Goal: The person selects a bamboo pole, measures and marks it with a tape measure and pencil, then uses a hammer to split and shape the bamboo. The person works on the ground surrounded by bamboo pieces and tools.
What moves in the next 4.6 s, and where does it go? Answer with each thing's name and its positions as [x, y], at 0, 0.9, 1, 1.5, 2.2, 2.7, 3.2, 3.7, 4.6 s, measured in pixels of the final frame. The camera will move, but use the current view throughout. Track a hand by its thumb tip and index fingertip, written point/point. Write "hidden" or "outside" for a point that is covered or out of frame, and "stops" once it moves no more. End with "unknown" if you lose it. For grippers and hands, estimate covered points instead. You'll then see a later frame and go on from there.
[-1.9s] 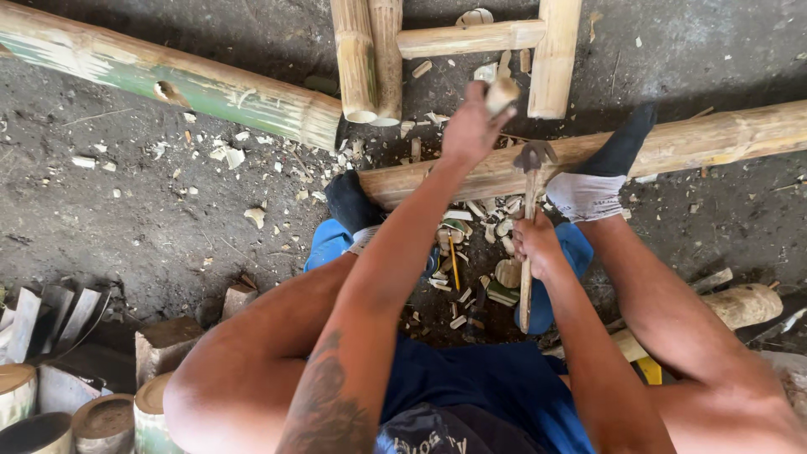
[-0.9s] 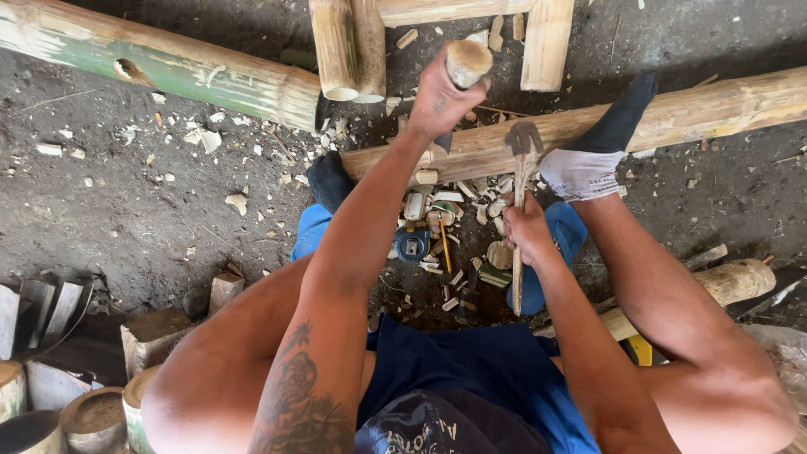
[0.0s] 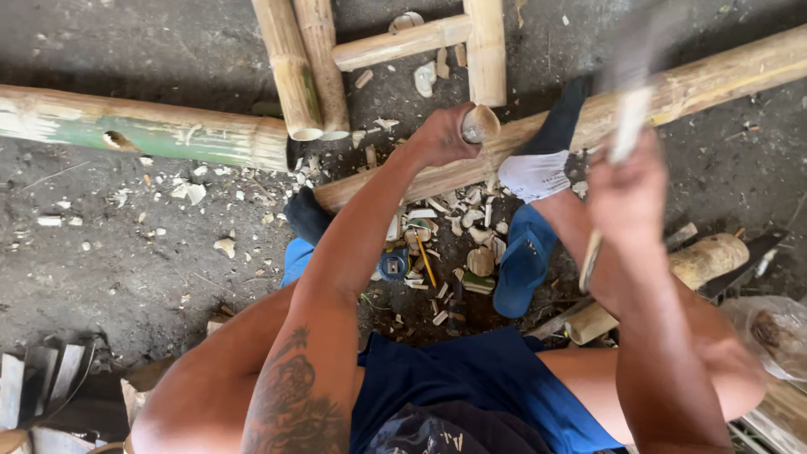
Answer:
claw hammer with wooden handle: [627, 126] [512, 170] [552, 146] [538, 152] [521, 166] [483, 188] [493, 199] [487, 200] [476, 202]
chisel with wooden handle: [462, 135] [457, 143] [457, 145] [454, 140] [422, 146] [360, 150] [382, 167] [335, 129] [328, 161]
left hand: [478, 151]/[480, 117] [473, 156]/[479, 127] [470, 155]/[474, 127] [467, 158]/[469, 130] [438, 155]/[434, 123] [360, 141]/[347, 115] [410, 186]/[432, 170] [352, 109]/[336, 92] [332, 147]/[317, 144]
right hand: [597, 160]/[607, 148] [505, 191]/[509, 183] [548, 173]/[554, 163] [543, 184]/[544, 174] [514, 195]/[518, 192] [477, 208]/[476, 204] [482, 218]/[483, 212] [477, 217]/[480, 214] [467, 219]/[468, 216]

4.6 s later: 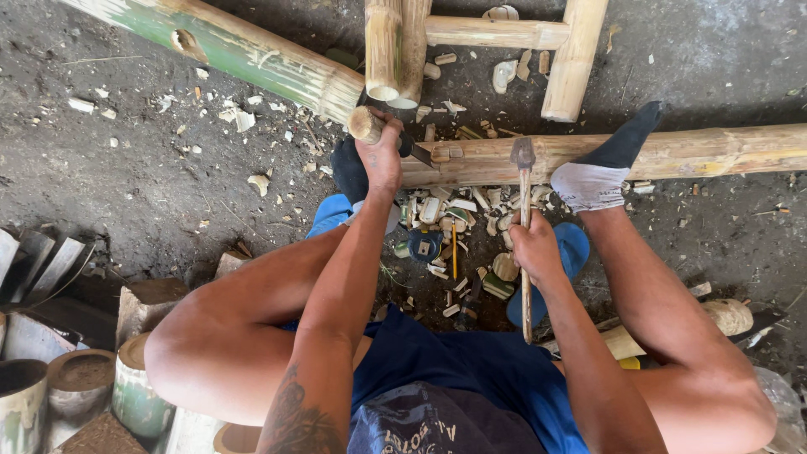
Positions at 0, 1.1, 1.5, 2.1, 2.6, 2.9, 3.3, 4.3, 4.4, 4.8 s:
claw hammer with wooden handle: [525, 212] [412, 137] [384, 84] [376, 130] [352, 74] [409, 130] [512, 183] [519, 218] [524, 223] [535, 224]
chisel with wooden handle: [390, 136] [399, 151] [400, 152] [396, 151] [406, 157] [401, 153] [413, 123] [474, 71] [493, 76] [502, 119]
left hand: [398, 123]/[384, 116] [415, 128]/[409, 123] [412, 139]/[404, 130] [414, 136]/[402, 126] [418, 136]/[411, 128] [418, 141]/[410, 134] [417, 103]/[417, 99] [503, 73]/[475, 36] [518, 70]/[486, 26] [524, 122]/[527, 75]
right hand: [511, 226]/[513, 224] [451, 146]/[444, 126] [409, 118]/[406, 87] [402, 126]/[403, 121] [381, 108]/[380, 91] [453, 161]/[451, 144] [508, 199]/[513, 191] [512, 231]/[511, 227] [514, 232]/[514, 228] [522, 235]/[524, 229]

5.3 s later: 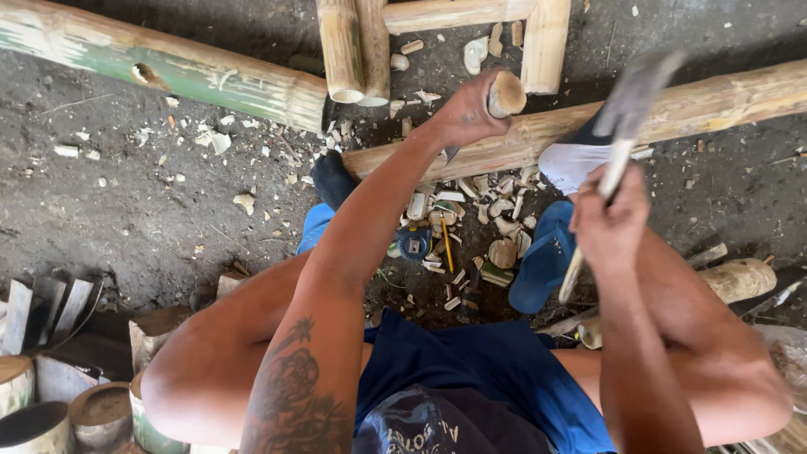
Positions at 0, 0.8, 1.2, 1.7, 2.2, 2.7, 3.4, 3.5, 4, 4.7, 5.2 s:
claw hammer with wooden handle: [617, 164] [546, 165] [770, 156] [797, 187] outside [628, 179] [570, 189] [562, 194] [544, 188] [512, 147] [365, 126]
chisel with wooden handle: [485, 113] [493, 135] [498, 128] [493, 136] [494, 151] [489, 151] [465, 159] [471, 139] [385, 124] [381, 139] [385, 140]
left hand: [507, 131]/[505, 72] [513, 154]/[529, 109] [509, 151]/[516, 114] [506, 159]/[517, 115] [498, 177]/[517, 128] [496, 175]/[513, 135] [497, 178]/[504, 142] [489, 132]/[476, 103] [390, 104]/[382, 91] [400, 122]/[381, 116] [407, 128]/[384, 119]
right hand: [586, 195]/[594, 180] [549, 176]/[554, 167] [633, 161]/[648, 152] [716, 142]/[744, 133] [761, 164]/[798, 156] [565, 196]/[578, 186] [552, 208]/[556, 203] [548, 209]/[552, 204] [530, 205]/[533, 200] [505, 175]/[509, 166] [414, 151]/[410, 135]

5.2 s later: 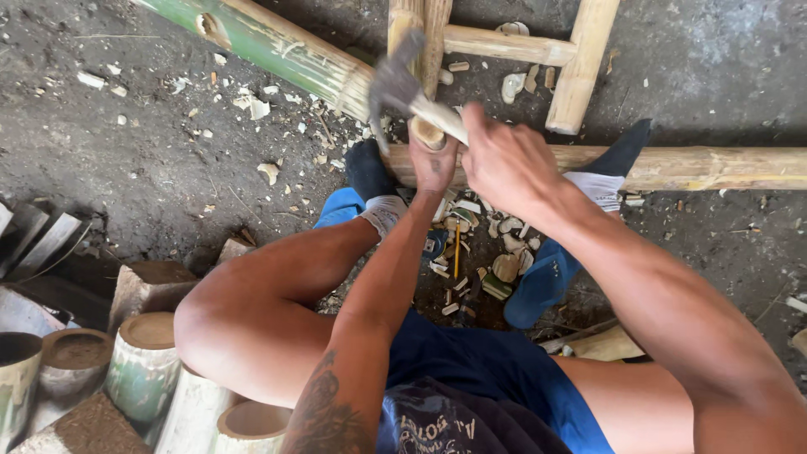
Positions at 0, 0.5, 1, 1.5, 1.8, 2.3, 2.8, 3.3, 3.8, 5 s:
claw hammer with wooden handle: [441, 119] [422, 129] [439, 129] [489, 155] [593, 189] [558, 185] [574, 50] [595, 62] [598, 59] [565, 170]
chisel with wooden handle: [430, 141] [423, 153] [422, 146] [424, 149] [487, 114] [471, 92] [473, 90] [476, 93] [473, 103] [490, 92]
left hand: [453, 134]/[434, 121] [448, 144]/[433, 133] [447, 145]/[437, 133] [462, 156]/[460, 147] [512, 114]/[505, 90] [495, 82]/[494, 61] [492, 93]/[495, 67] [491, 97]/[498, 72] [489, 111]/[494, 92] [518, 85]/[511, 56]
right hand: [483, 150]/[481, 135] [476, 155]/[470, 136] [477, 161]/[474, 145] [510, 188]/[510, 167] [579, 207]/[584, 200] [552, 199]/[552, 191] [564, 87]/[573, 60] [565, 102]/[576, 68] [556, 125]/[563, 99] [553, 186]/[555, 183]

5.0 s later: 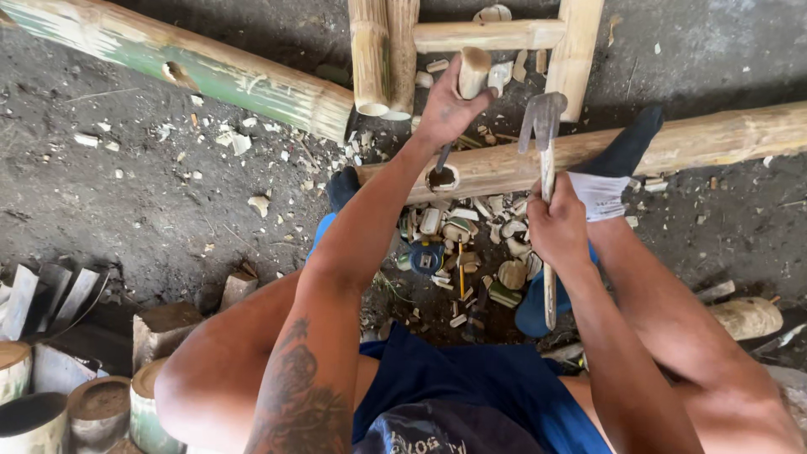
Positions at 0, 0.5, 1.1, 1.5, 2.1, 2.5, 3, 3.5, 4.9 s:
claw hammer with wooden handle: [547, 177] [600, 142] [648, 78] [506, 109] [526, 170] [552, 166] [480, 151] [467, 163] [539, 179]
chisel with wooden handle: [462, 101] [449, 121] [445, 135] [442, 140] [475, 141] [448, 135] [438, 152] [431, 164] [421, 143]
left hand: [490, 91]/[479, 60] [472, 123]/[471, 91] [462, 135]/[458, 110] [459, 145]/[456, 126] [499, 160]/[493, 121] [478, 133]/[464, 102] [460, 147]/[448, 128] [459, 168]/[442, 141] [451, 130]/[430, 117]
right hand: [537, 195]/[539, 191] [578, 170]/[584, 158] [561, 118]/[565, 95] [519, 156]/[528, 130] [524, 197]/[530, 180] [544, 185]/[547, 175] [503, 182]/[508, 162] [488, 199]/[493, 171] [533, 204]/[536, 195]

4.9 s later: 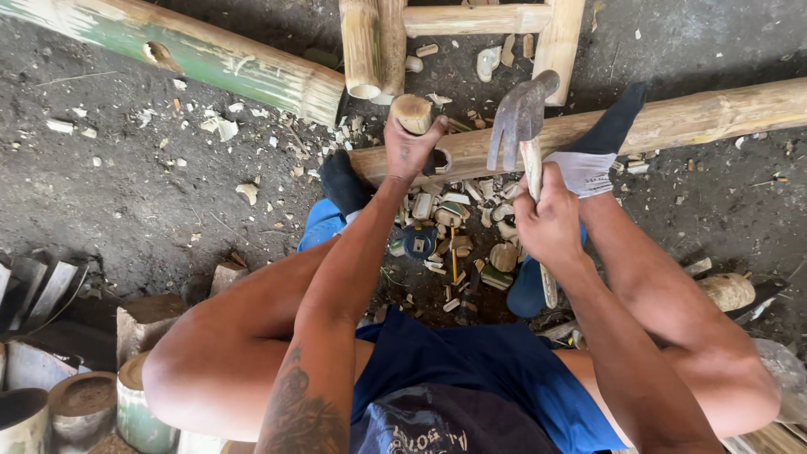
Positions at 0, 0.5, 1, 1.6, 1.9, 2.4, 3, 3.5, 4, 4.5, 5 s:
claw hammer with wooden handle: [532, 164] [458, 146] [447, 152] [459, 172] [494, 168] [533, 155] [489, 76] [479, 91] [492, 93] [489, 109] [538, 165]
chisel with wooden handle: [415, 131] [409, 143] [415, 161] [417, 168] [428, 139] [435, 83] [442, 104] [450, 109] [457, 108] [453, 118] [450, 123]
left hand: [445, 118]/[424, 105] [444, 139]/[429, 117] [445, 141]/[434, 127] [440, 153]/[431, 138] [440, 153]/[429, 119] [458, 75]/[439, 54] [471, 89]/[450, 71] [476, 102]/[458, 85] [477, 116]/[454, 85] [470, 126]/[453, 104] [459, 127]/[444, 92]
right hand: [527, 189]/[530, 179] [487, 169]/[489, 143] [471, 167]/[474, 144] [473, 191]/[479, 167] [497, 189]/[501, 179] [531, 176]/[530, 165] [510, 113]/[515, 92] [510, 107]/[512, 97] [513, 112]/[521, 76] [510, 144]/[517, 127] [533, 187]/[536, 178]

